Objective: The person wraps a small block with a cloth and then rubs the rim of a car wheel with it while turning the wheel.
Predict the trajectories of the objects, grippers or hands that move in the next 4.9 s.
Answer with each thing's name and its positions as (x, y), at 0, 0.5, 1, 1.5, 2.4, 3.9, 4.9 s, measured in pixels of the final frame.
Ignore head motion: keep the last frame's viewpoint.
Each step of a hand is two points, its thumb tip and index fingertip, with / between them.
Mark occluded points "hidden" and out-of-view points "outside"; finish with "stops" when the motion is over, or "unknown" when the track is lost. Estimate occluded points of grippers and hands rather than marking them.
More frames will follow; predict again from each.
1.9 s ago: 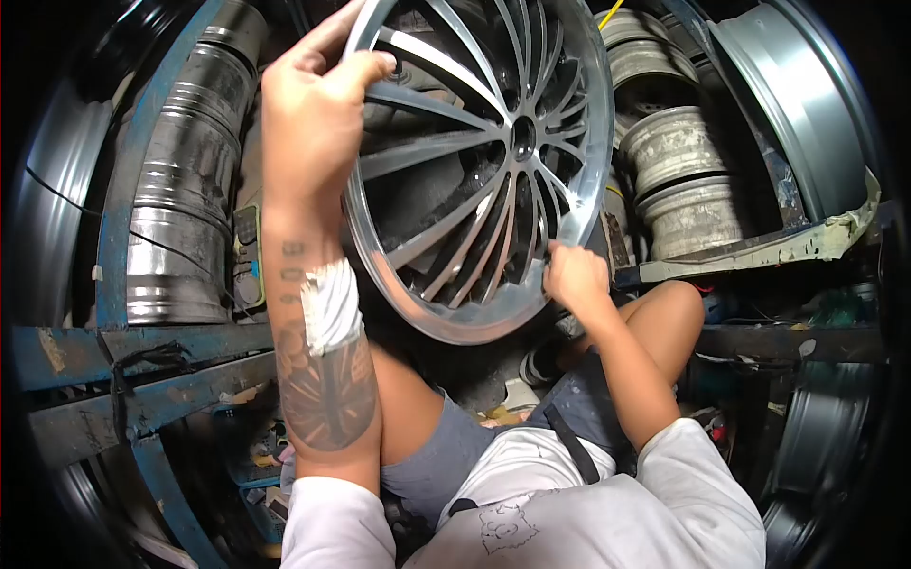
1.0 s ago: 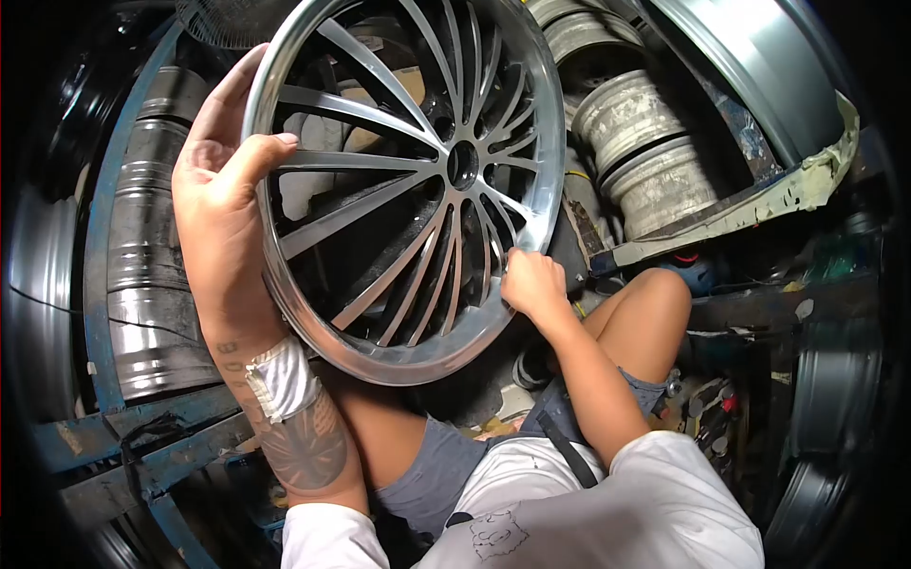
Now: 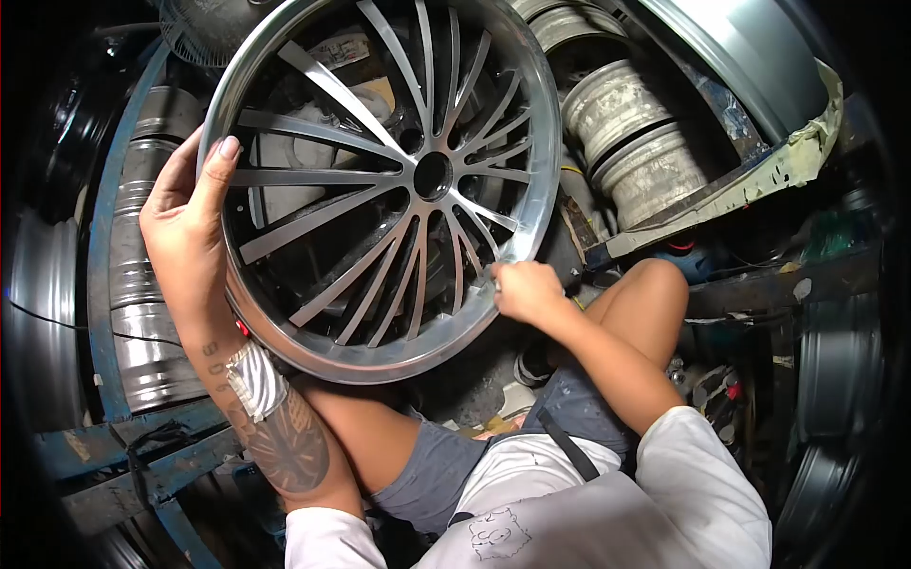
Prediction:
silver multi-spoke alloy wheel: (427, 175) (416, 178) (408, 181) (394, 186) (372, 196) (389, 200) (363, 204)
left hand: (228, 139)/(216, 123) (212, 145)/(196, 145) (200, 146)/(195, 145) (203, 142)/(199, 144) (201, 143)/(197, 142) (221, 123)/(216, 145) (219, 107)/(228, 111)
right hand: (502, 292)/(503, 279) (496, 300)/(493, 290) (493, 300)/(493, 289) (498, 299)/(499, 285) (487, 295)/(491, 280) (490, 310)/(494, 294) (488, 303)/(495, 285)

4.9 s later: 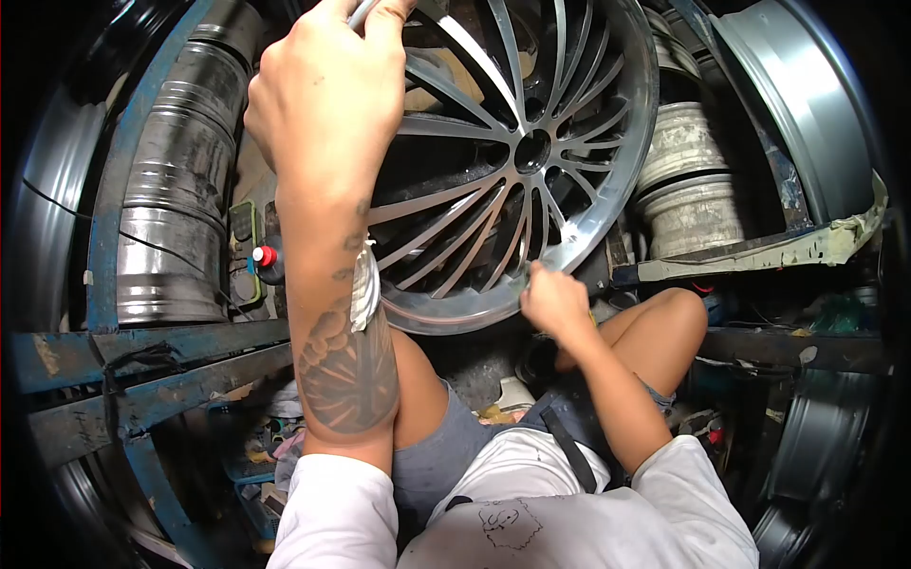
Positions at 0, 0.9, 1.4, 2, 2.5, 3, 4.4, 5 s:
silver multi-spoke alloy wheel: (522, 151) (512, 156) (524, 153) (519, 152) (507, 148) (508, 152) (504, 148) (515, 142)
small sanding block with cloth: (530, 277) (536, 268) (535, 275) (534, 271) (528, 281) (541, 275) (529, 277) (552, 260)
left hand: outside (376, 32)/outside outside/(348, 12) (365, 7)/(333, 35) (367, 8)/(325, 33) (357, 18)/(329, 33) (361, 6)/(344, 39) (402, 44)/outside
right hand: (531, 291)/(539, 276) (536, 281)/(546, 273) (540, 293)/(543, 277) (533, 288)/(536, 272) (537, 290)/(540, 278) (536, 291)/(541, 275) (536, 289)/(537, 271) (554, 274)/(556, 255)

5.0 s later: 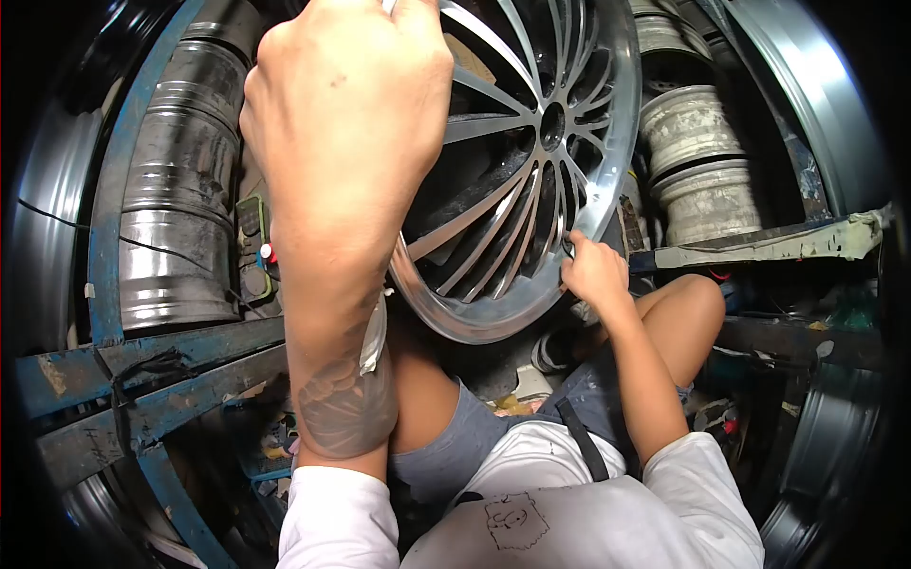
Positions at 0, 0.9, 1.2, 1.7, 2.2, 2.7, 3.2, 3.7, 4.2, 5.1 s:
silver multi-spoke alloy wheel: (539, 128) (617, 121) (616, 125) (585, 126) (557, 124) (515, 138) (515, 145) (560, 138) (556, 134) (548, 143)
small sanding block with cloth: (569, 248) (566, 255) (568, 259) (565, 253) (568, 249) (538, 268) (534, 274) (551, 263) (553, 273) (559, 284)
left hand: (408, 22)/outside outside outside outside (367, 10)/(335, 3) (267, 56)/(260, 41) (273, 51)/(257, 40) (361, 3)/outside outside (353, 6)/outside
right hand: (571, 263)/(573, 242) (573, 270)/(573, 255) (571, 266)/(574, 255) (572, 270)/(573, 263) (572, 265)/(571, 252) (551, 284)/(551, 275) (549, 286)/(547, 280) (556, 282)/(557, 271) (556, 284)/(565, 270) (562, 293)/(565, 274)

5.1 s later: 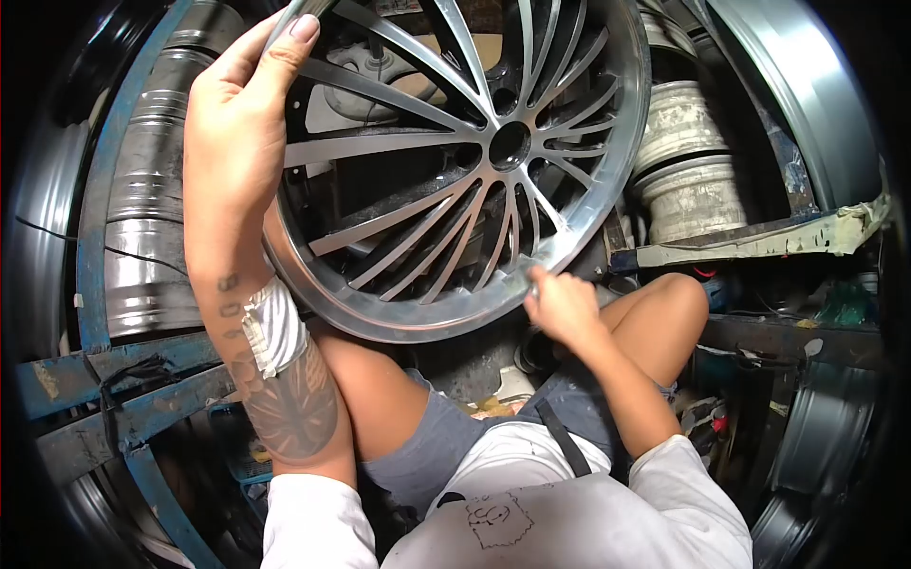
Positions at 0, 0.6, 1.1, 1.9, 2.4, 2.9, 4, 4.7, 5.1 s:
silver multi-spoke alloy wheel: (500, 145) (492, 147) (481, 145) (478, 169) (454, 171) (451, 154) (542, 159) (524, 147) (511, 146)
small sanding block with cloth: (532, 286) (534, 295) (529, 293) (542, 271) (540, 263) (569, 267) (583, 241) (644, 288) (641, 294)
left hand: (297, 25)/(291, 17) (289, 25)/(291, 14) (313, 14)/(322, 13) (345, 17)/outside (350, 44)/outside (309, 35)/outside (318, 37)/outside (304, 13)/(294, 12) (236, 11)/(273, 20)
right hand: (535, 294)/(539, 275) (531, 300)/(528, 281) (535, 302)/(533, 280) (536, 289)/(539, 272) (533, 275)/(543, 261) (562, 269)/(562, 255) (571, 257)/(574, 211) (644, 267)/(626, 243) (641, 275)/(614, 256)

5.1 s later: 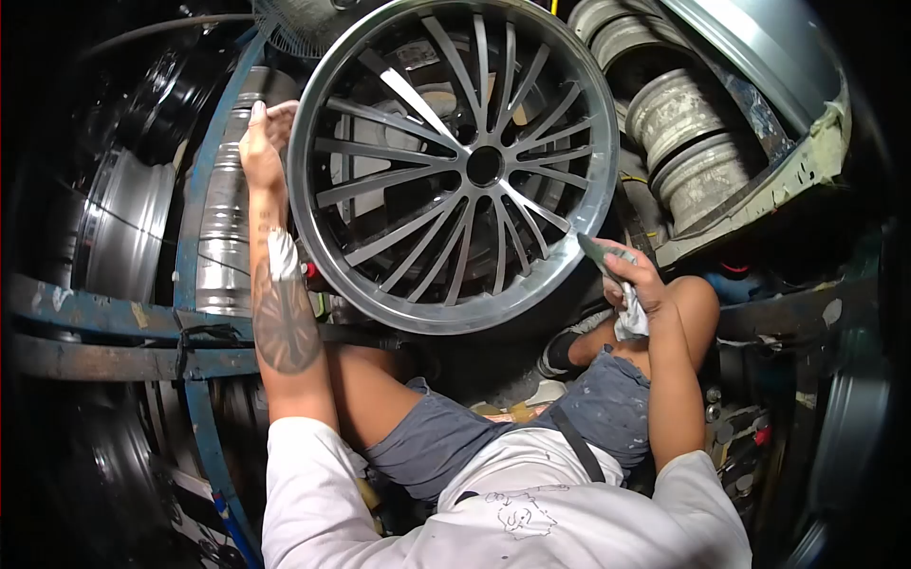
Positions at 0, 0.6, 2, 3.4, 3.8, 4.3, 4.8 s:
small sanding block with cloth: (616, 277) (611, 253) (540, 270) stops
left hand: (270, 108)/(296, 108) (297, 147)/(300, 146) (301, 135)/(304, 138) stops
right hand: (607, 257)/(588, 246) (598, 230)/(590, 220) (540, 280)/(548, 266) stops

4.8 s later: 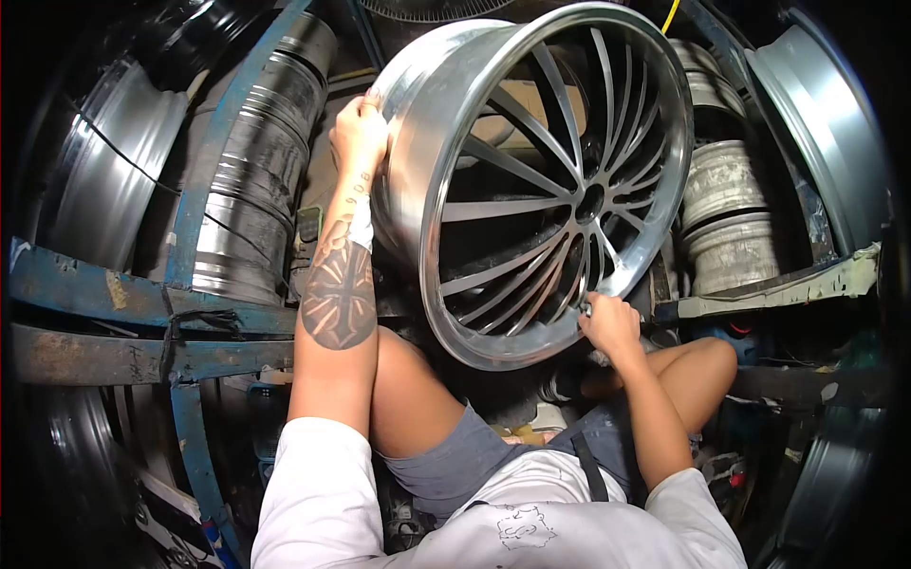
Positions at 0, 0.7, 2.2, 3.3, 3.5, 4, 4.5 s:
silver multi-spoke alloy wheel: (569, 199) (566, 203) (532, 209) (555, 200) (555, 201) (555, 215) (546, 205)
small sanding block with cloth: (587, 307) (580, 313) (580, 316) (590, 307) (591, 305) (628, 323) (715, 290)
left hand: (374, 91)/(371, 101) (373, 90)/(370, 100) (358, 101)/(363, 112) (356, 102)/(374, 116) (360, 101)/(369, 113) (359, 92)/(362, 105) (350, 94)/(355, 102)
right hand: (587, 313)/(593, 298) (590, 321)/(588, 309) (590, 323)/(585, 320) (590, 317)/(591, 303) (590, 320)/(588, 305) (620, 327)/(621, 306) (714, 272)/(707, 251)

